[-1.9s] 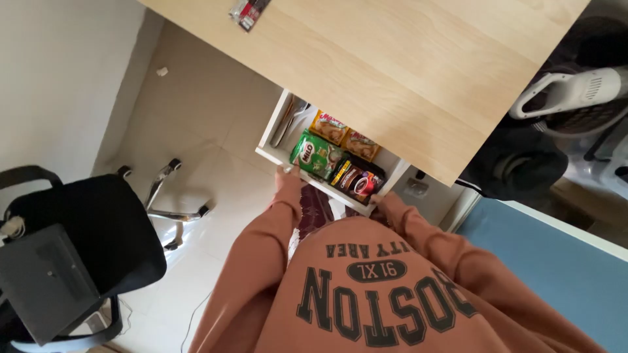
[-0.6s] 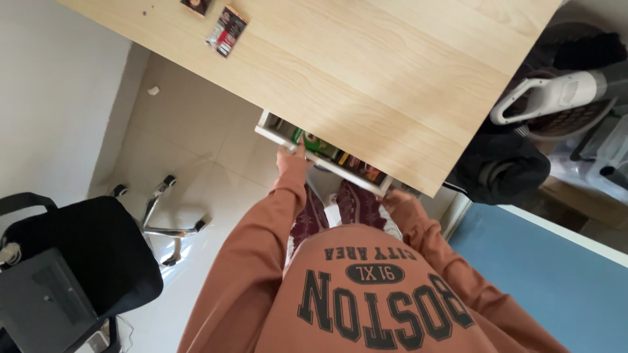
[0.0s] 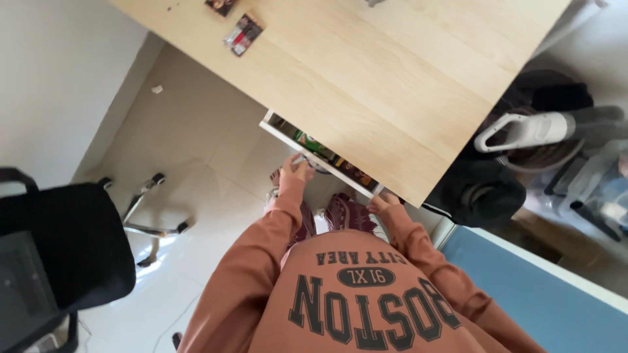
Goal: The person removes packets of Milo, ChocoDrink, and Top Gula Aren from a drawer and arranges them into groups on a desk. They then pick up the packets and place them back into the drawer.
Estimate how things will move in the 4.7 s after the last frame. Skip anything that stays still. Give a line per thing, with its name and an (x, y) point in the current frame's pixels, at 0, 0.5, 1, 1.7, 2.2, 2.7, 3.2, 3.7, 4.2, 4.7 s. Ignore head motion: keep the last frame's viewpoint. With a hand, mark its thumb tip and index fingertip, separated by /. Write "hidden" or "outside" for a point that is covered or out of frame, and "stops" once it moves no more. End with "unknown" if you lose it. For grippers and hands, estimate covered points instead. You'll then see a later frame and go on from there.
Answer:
white desk drawer: (322, 160) (309, 123) stops
left hand: (304, 163)/(300, 155) (251, 156)/(250, 144) (133, 128)/(132, 117) outside outside outside outside outside outside outside
right hand: (371, 195)/(370, 196) (309, 165)/(305, 155) (166, 103)/(164, 98) outside outside outside outside outside outside outside

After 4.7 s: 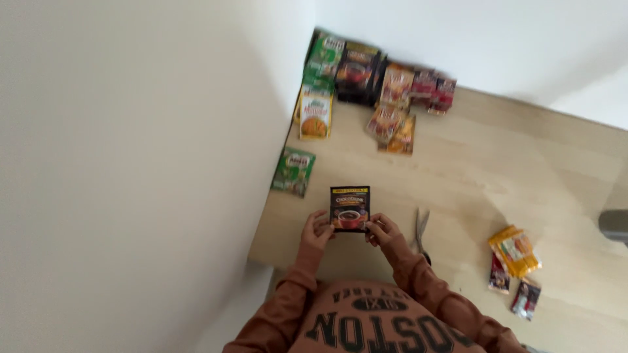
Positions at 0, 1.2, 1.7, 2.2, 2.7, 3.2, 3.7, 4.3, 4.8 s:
left hand: (331, 225)/(326, 211) (337, 188)/(340, 183) (334, 147)/(338, 141) (337, 116)/(341, 111) (355, 62)/(354, 42) (356, 61)/(357, 43) (365, 62)/(357, 43) (363, 69)/(356, 44) (368, 70)/(356, 44)
right hand: (369, 223)/(369, 226) (371, 201)/(368, 195) (362, 152)/(357, 148) (365, 94)/(367, 84) (373, 78)/(379, 69) (378, 71)/(381, 58) (374, 70)/(377, 53) (379, 66)/(374, 61) (382, 67)/(378, 56)

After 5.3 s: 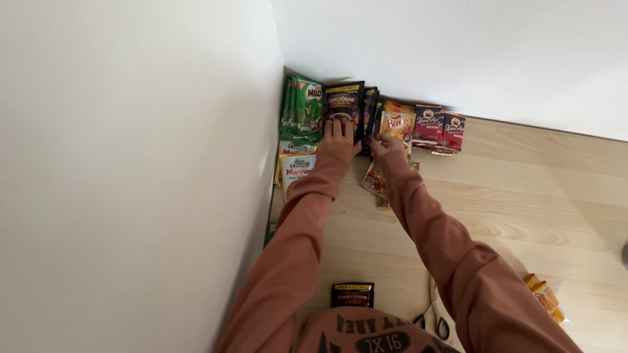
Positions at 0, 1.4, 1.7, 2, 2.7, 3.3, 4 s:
black ChocoDrink packet: (376, 123) (351, 299) (352, 302) (353, 301) (355, 294) stops
left hand: (358, 143)/(347, 121) (342, 308)/(331, 295) (343, 311)/(330, 288) (346, 309)/(344, 287) (352, 159)/(347, 143) (348, 131)/(351, 112) (345, 122)/(343, 108)
right hand: (370, 140)/(370, 145) (371, 324)/(374, 323) (374, 323)/(376, 312) (370, 324)/(361, 296) (374, 164)/(379, 151) (371, 150)/(374, 124) (377, 147)/(371, 125)

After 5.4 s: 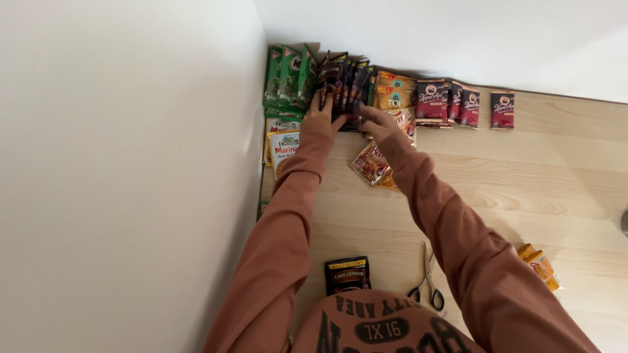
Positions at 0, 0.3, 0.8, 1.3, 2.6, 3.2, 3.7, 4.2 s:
black ChocoDrink packet: (361, 93) (359, 94) (359, 97) (363, 102) (346, 296) (344, 293) (332, 275) (332, 275)
left hand: (346, 117)/(329, 92) (341, 113)/(328, 91) (344, 120)/(332, 98) (344, 123)/(332, 103) (335, 309)/(318, 290) (335, 304)/(318, 283) (321, 270)/(315, 258) (309, 186)/(307, 177)
right hand: (363, 127)/(353, 111) (363, 122)/(361, 125) (360, 127)/(366, 129) (363, 123)/(360, 127) (370, 329)/(377, 329) (363, 314)/(365, 292) (364, 278)/(360, 264) (317, 180)/(313, 169)

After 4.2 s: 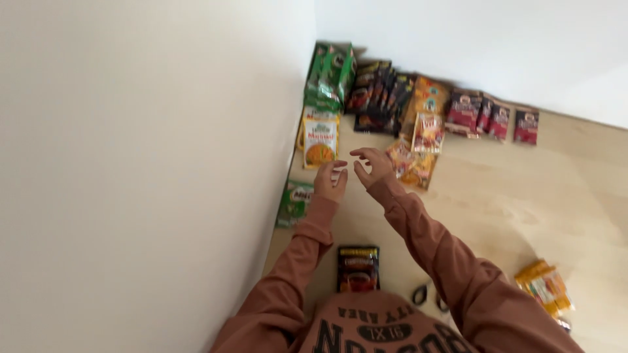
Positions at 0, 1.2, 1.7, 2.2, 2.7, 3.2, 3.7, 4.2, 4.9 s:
black ChocoDrink packet: (358, 270) (358, 270) (358, 270) (358, 270) (358, 270) (358, 270) (358, 270) (357, 252) (343, 245)
green Milo packet: hidden hidden (314, 72) (315, 78) (314, 84) (321, 173) (399, 237) (428, 273) (410, 260)
left hand: (345, 171)/(344, 163) (329, 106)/(306, 86) (335, 113)/(322, 95) (324, 102)/(317, 96) (321, 110)/(316, 105) (310, 190)/(308, 186) (374, 262)/(370, 254) (380, 286)/(381, 264) (368, 276)/(368, 256)
right hand: (356, 164)/(353, 153) (334, 119)/(336, 84) (332, 120)/(330, 85) (332, 123)/(325, 90) (334, 127)/(330, 93) (355, 211)/(352, 200) (409, 248)/(409, 235) (433, 284)/(435, 273) (409, 266)/(425, 242)

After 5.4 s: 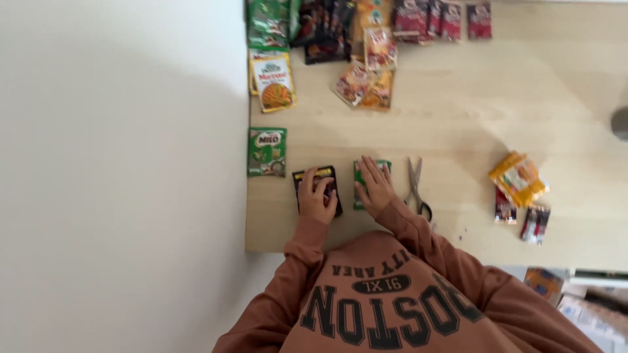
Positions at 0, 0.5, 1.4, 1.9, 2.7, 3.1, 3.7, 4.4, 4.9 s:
black ChocoDrink packet: (316, 190) (301, 191) stops
green Milo packet: (372, 183) (350, 181) stops
green Milo packet: hidden hidden hidden hidden (233, 18) (237, 21) (236, 19) (224, 16) (241, 116)
left hand: (332, 190)/(331, 179) (292, 130)/(288, 121) (260, 55)/(234, 43) (268, 59)/(258, 39) (260, 63)/(257, 49) (258, 59)/(244, 44) (260, 48)/(239, 42) (247, 44)/(237, 38) (255, 142)/(251, 138)
right hand: (357, 182)/(359, 161) (308, 123)/(302, 103) (273, 62)/(262, 34) (259, 53)/(241, 26) (252, 59)/(251, 19) (262, 49)/(251, 26) (268, 50)/(257, 27) (271, 52)/(259, 24) (273, 88)/(254, 77)

